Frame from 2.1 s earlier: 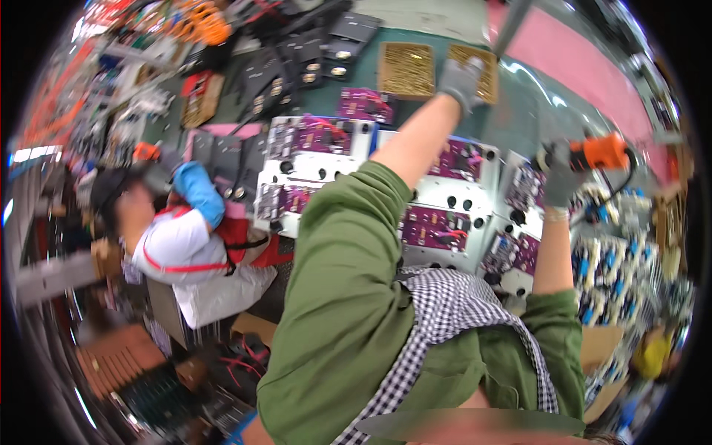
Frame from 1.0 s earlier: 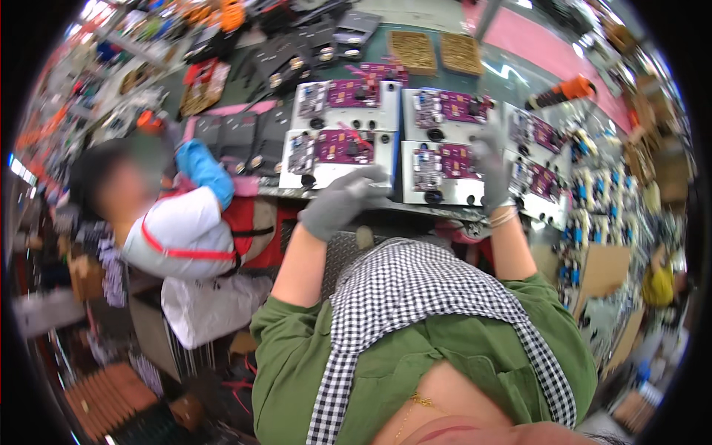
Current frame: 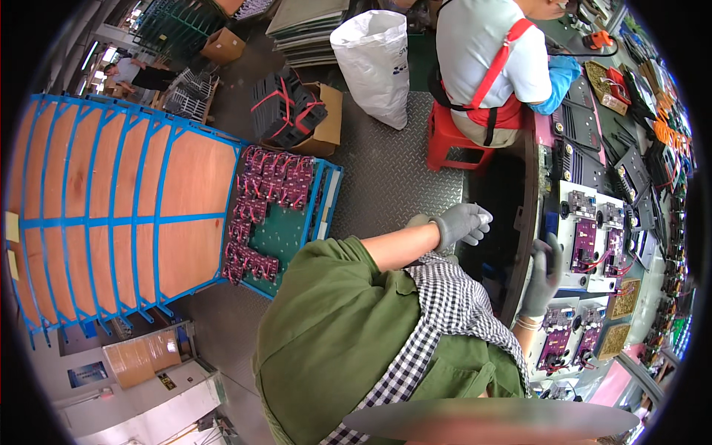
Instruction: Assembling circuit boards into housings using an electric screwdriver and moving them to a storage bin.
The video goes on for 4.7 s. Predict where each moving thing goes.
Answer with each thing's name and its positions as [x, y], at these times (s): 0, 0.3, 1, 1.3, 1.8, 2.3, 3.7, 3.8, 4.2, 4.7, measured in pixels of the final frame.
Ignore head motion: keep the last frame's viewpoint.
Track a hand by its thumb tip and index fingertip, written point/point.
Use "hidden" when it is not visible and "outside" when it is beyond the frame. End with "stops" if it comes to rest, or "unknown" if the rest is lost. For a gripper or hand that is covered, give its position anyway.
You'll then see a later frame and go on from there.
silver metal plate with cutout: hidden hidden outside outside outside outside [472, 402] [472, 402] [468, 400] [598, 274]
silver metal plate with cutout: hidden hidden hidden hidden hidden hidden [467, 417] [467, 417] [464, 418] [597, 285]
left hand: [489, 218]/[492, 222] [459, 232]/[466, 236] [486, 368]/[484, 364] [455, 396]/[455, 391] [456, 413]/[460, 409] outside [483, 382]/[486, 379] [482, 382]/[485, 380] [473, 380]/[482, 375] [589, 252]/[596, 253]
right hand: [542, 256]/[550, 239] [457, 282]/[476, 269] [409, 436]/outside outside outside outside outside outside outside outside

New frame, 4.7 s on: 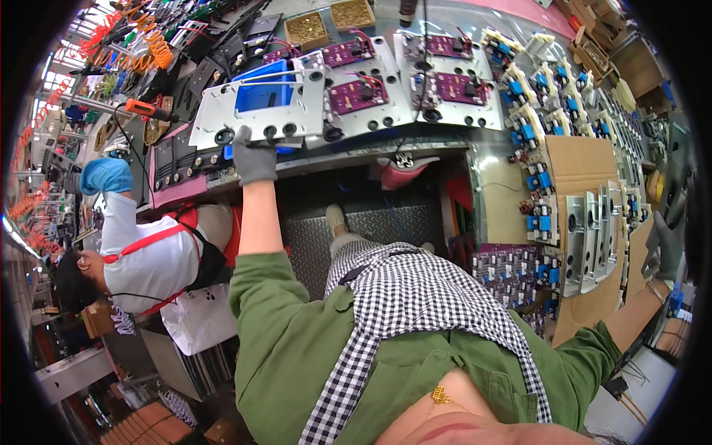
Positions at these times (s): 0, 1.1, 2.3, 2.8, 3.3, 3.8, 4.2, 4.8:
metal plate with purple circuit board: [365, 102] [365, 102] [365, 121] [366, 117] [357, 65] [324, 83] [315, 95] [358, 28]
metal plate with purple circuit board: [350, 56] [350, 56] [353, 73] [354, 68] [341, 23] [322, 35] [328, 24] [175, 59]
silver metal plate with cutout: [258, 110] [245, 67] stops
silver metal plate with cutout: [659, 245] [206, 111] [238, 70] stops
left hand: [248, 128]/[253, 114] [242, 174]/[240, 173] [301, 109]/[310, 115] [308, 98]/[321, 104] [287, 32]/[290, 40] [274, 21]/[286, 30] [282, 4]/[291, 12] [120, 105]/[132, 102]
right hand: [660, 214]/[677, 195] [259, 152]/[245, 121] [497, 80]/[496, 83] [491, 83]/[492, 87] [486, 82]/[487, 87] [359, 137]/[355, 81] [328, 128]/[309, 96] [404, 10]/[390, 12]

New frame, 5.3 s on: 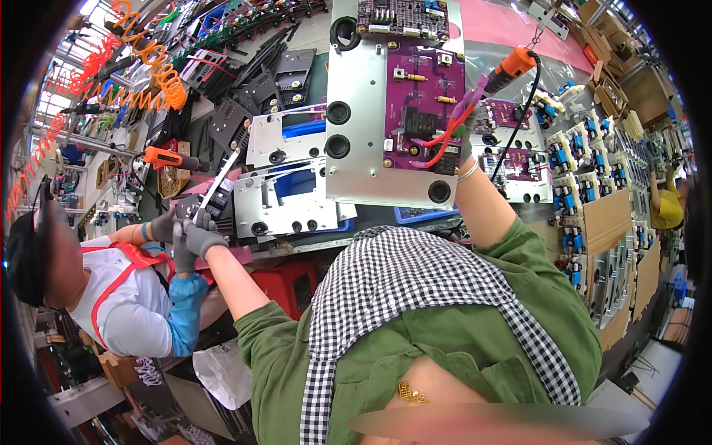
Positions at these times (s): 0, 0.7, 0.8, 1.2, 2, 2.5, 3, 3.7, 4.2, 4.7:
metal plate with purple circuit board: [396, 106] [369, 118] [338, 113] hidden hidden hidden hidden hidden hidden hidden
metal plate with purple circuit board: [217, 187] [245, 181] [245, 181] hidden hidden hidden hidden hidden hidden hidden
metal plate with purple circuit board: [517, 172] [517, 172] [517, 172] [517, 172] [516, 139] [410, 376] outside [128, 277] [182, 227] [147, 281]
metal plate with purple circuit board: [506, 119] [506, 119] [506, 119] [506, 119] [497, 82] [420, 366] outside [99, 247] [177, 185] [138, 256]
left hand: [176, 219]/[189, 210] [338, 193]/[328, 171] [317, 189]/[306, 167] [168, 177]/[178, 160] [351, 169]/[365, 165] [361, 278]/[375, 276] [276, 382]/[288, 380] [237, 396]/[239, 390] [247, 397]/[253, 391] [229, 380]/[235, 373]
right hand: [461, 83]/[419, 74] [405, 102]/[382, 83] [381, 98]/[371, 74] [532, 123]/[537, 124] [525, 71]/[529, 76] unknown

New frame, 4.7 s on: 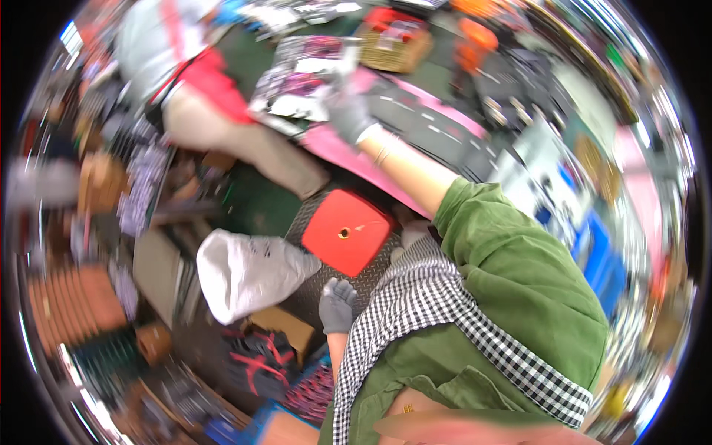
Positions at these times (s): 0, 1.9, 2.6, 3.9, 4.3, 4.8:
silver metal plate with cutout: [551, 167] [551, 167] [494, 115] [606, 219] [606, 219] [600, 213]
silver metal plate with cutout: [532, 200] [532, 200] [532, 200] [538, 159] [559, 178] [572, 178]
silver metal plate with cutout: hidden [503, 173] [517, 188] stops
silver metal plate with cutout: hidden hidden hidden [618, 342] [614, 348] [596, 257]
left hand: [324, 288]/[334, 280] [507, 208]/[518, 171] [515, 221]/[531, 197] [561, 206]/[572, 183] [592, 208]/[596, 204] [598, 221]/[596, 212]
right hand: [337, 98]/[335, 87] [551, 263]/[561, 236] [531, 145]/[537, 115] [610, 320]/[620, 321] [603, 356]/[612, 356] [583, 275]/[591, 258]

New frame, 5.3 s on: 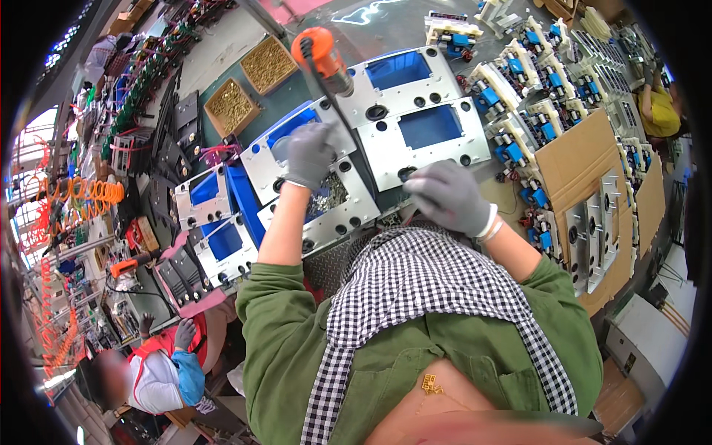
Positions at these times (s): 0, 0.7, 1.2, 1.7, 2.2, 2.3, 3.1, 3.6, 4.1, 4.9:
silver metal plate with cutout: [204, 196] [210, 195] [228, 191] stops
silver metal plate with cutout: [291, 142] [309, 141] stops
silver metal plate with cutout: [226, 249] [226, 249] [226, 249] [226, 249] [226, 249] [233, 263] [575, 138] [655, 192] hidden hidden
silver metal plate with cutout: hidden hidden hidden hidden hidden hidden [613, 207] [613, 207] [628, 181] [256, 243]
purple circuit board with wires: [220, 154] [220, 154] [223, 153] [144, 224] [185, 259] [180, 265] outside [191, 126] [177, 265] [219, 235]
left hand: [336, 134]/[336, 124] [223, 189]/[222, 194] [199, 210]/[189, 206] [172, 199]/[133, 198] [196, 259]/[175, 254] [190, 267]/[170, 266] [193, 113]/[195, 88] [321, 48]/[322, 25] [167, 286]/[164, 254] [230, 253]/[191, 233]
right hand: [420, 199]/[413, 184] [259, 192]/[247, 182] [213, 129]/[217, 124] [133, 244]/[128, 242] [266, 252]/[280, 242] [266, 247]/[282, 240] [585, 210]/[582, 193] [623, 203]/[635, 202] [601, 224]/[625, 200] [281, 245]/[278, 224]

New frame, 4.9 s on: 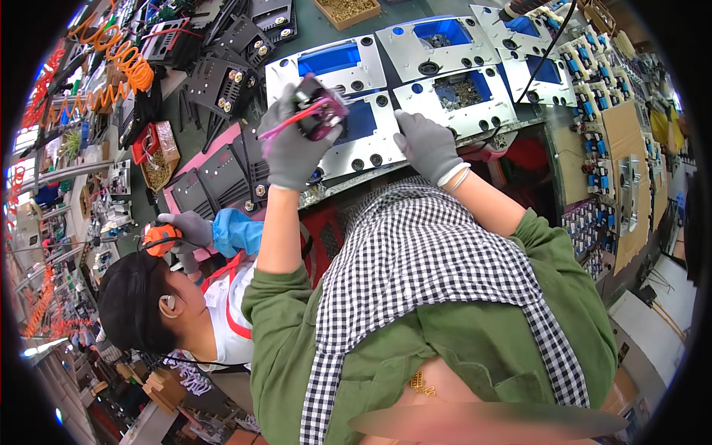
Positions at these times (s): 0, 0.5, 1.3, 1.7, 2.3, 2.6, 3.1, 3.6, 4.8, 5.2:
silver metal plate with cutout: [356, 136] [326, 170] [325, 170] [325, 170] hidden hidden hidden hidden hidden hidden
purple circuit board with wires: [318, 108] [332, 154] [328, 154] [328, 154] hidden hidden hidden hidden hidden hidden
purple circuit board with wires: hidden hidden hidden hidden [587, 199] [587, 199] [581, 200] [580, 204] [615, 168] [590, 140]
purple circuit board with wires: hidden hidden hidden hidden hidden hidden hidden hidden [580, 152] [521, 145]
left hand: [337, 129]/[292, 85] [333, 178]/[310, 128] [313, 116]/[303, 107] [270, 91]/[251, 82] [507, 129]/[503, 119] [540, 118]/[537, 114] [525, 147]/[523, 147] [540, 139]/[538, 141] [585, 157]/[580, 141] [526, 154]/[517, 111]
right hand: [399, 137]/[400, 112] [383, 159]/[375, 132] [388, 152]/[376, 123] [453, 157]/[441, 130] [536, 160]/[533, 147] [548, 182]/[542, 181] [562, 206]/[548, 218] [560, 200]/[557, 200] [603, 130]/[599, 131] [553, 117]/[547, 115]

